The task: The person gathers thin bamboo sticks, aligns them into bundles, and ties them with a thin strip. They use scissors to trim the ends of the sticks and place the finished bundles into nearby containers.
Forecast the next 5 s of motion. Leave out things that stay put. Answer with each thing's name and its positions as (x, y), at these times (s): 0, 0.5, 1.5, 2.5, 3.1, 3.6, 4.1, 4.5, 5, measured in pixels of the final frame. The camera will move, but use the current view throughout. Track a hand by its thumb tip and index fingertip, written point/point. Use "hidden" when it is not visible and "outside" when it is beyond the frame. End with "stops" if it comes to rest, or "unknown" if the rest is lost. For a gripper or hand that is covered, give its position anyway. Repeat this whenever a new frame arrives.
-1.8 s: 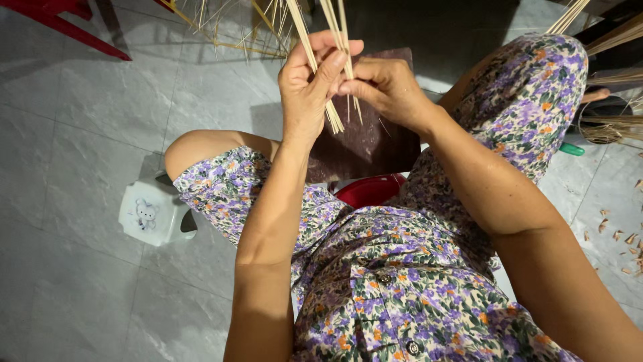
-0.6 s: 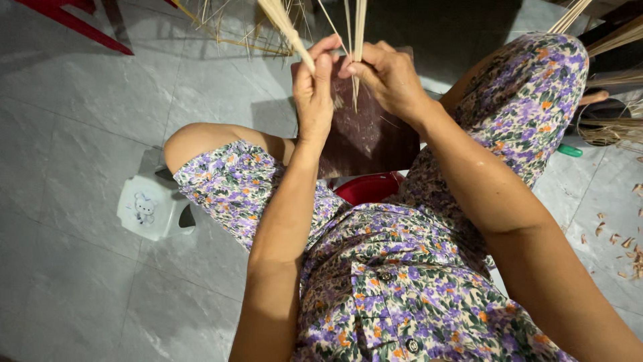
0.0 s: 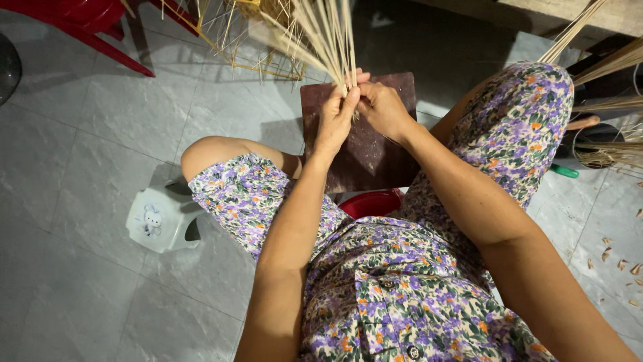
large bundle of pale bamboo sticks: (334, 62) (337, 60) (339, 67) (359, 69) (355, 64) (348, 67) (287, 39) (237, 22) (284, 34)
left hand: (355, 88)/(363, 76) (361, 91)/(367, 80) (359, 92)/(368, 87) (361, 97)/(370, 94) (356, 97)/(364, 93) (349, 94)/(356, 90) (304, 82)/(315, 75) (303, 83)/(309, 75) (329, 88)/(336, 81)
right hand: (354, 101)/(352, 93) (353, 106)/(350, 96) (354, 111)/(351, 98) (381, 50)/(383, 37) (399, 46)/(398, 29) (482, 9)/(475, 27) outside outside (562, 23)/(563, 19)

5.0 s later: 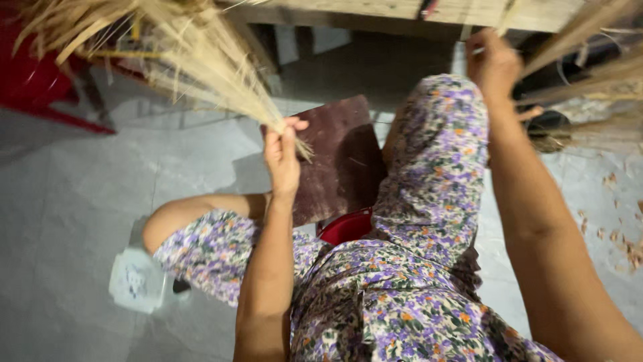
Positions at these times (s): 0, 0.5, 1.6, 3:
large bundle of pale bamboo sticks: (236, 90) (283, 92) (303, 87) (326, 91)
left hand: (288, 129)/(293, 121) (313, 130)/(318, 122) (316, 122)/(320, 118) (321, 133)/(333, 134)
right hand: (478, 39)/(477, 36) (347, 104)/(334, 60) (277, 113)/(275, 112) (318, 41)/(309, 60)

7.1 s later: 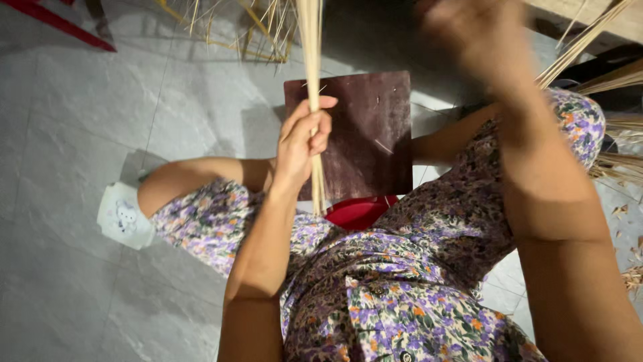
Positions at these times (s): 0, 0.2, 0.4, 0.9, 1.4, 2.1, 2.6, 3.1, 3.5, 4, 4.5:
large bundle of pale bamboo sticks: (313, 80) (341, 83) (341, 81) (341, 78) (336, 79) (253, 46) (261, 43) (146, 50) (183, 33) (175, 34) (200, 47)
left hand: (318, 113)/(332, 104) (343, 111)/(355, 104) (336, 102)/(347, 94) (335, 92)/(339, 87) (332, 96)/(337, 88) (249, 92)/(258, 86) (237, 89)/(248, 105) (163, 94)/(180, 105) (232, 98)/(239, 89) (259, 108)/(260, 89) (251, 94)/(257, 94)
right hand: (409, 39)/(403, 22) (340, 100)/(335, 88) (337, 86)/(334, 79) (350, 65)/(351, 55) (346, 63)/(345, 63) (249, 74)/(260, 64) (269, 38)/(276, 32) outside (263, 77)/(258, 19) (226, 85)/(230, 71) (547, 128)/(536, 124)

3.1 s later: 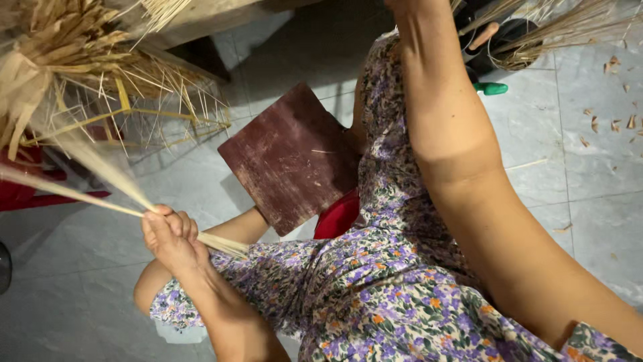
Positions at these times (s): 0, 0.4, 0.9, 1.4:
large bundle of pale bamboo sticks: (121, 186) (135, 159) (135, 161) (155, 159)
left hand: (151, 211)/(169, 210) (201, 182)/(204, 171) (236, 173)/(230, 158) (216, 170)/(222, 166)
right hand: (268, 3)/(266, 3) (209, 154)/(181, 114) (193, 175)/(190, 162) (488, 37)/(477, 39)

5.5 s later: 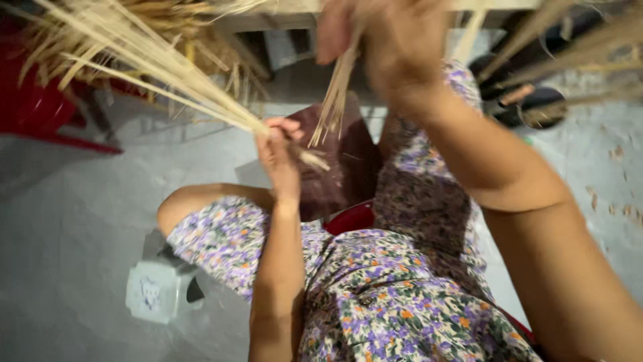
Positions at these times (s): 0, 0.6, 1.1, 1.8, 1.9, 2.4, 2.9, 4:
large bundle of pale bamboo sticks: (206, 96) (254, 86) (262, 90) (284, 116) (283, 116) (283, 119) (280, 122) (147, 152)
small bunch of thin bamboo sticks: (344, 70) (291, 66) (280, 75) (293, 100) (293, 100) (295, 98) (302, 96) (350, 51)
left hand: (274, 130)/(281, 123) (293, 114)/(303, 109) (290, 120)/(297, 111) (297, 124)/(299, 117) (297, 124)/(299, 117) (296, 124)/(308, 120) (289, 126)/(301, 124) (202, 157)/(202, 147)
right hand: outside/(319, 25) (296, 85)/(287, 84) (285, 91)/(270, 84) (295, 101)/(292, 94) (294, 107)/(291, 97) (297, 104)/(291, 93) (304, 93)/(299, 88) (356, 23)/(352, 25)

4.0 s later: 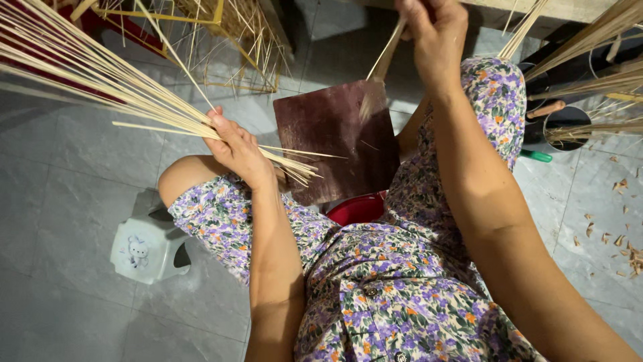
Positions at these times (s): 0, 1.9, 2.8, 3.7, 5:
large bundle of pale bamboo sticks: (161, 106) (229, 109) (231, 102) (273, 79) (243, 96)
small bunch of thin bamboo sticks: (400, 30) hidden (554, 67) (606, 62) hidden
left hand: (219, 120)/(219, 110) (252, 113)/(258, 111) (256, 111)/(262, 110) (313, 116)/(319, 114) (266, 113)/(276, 108)

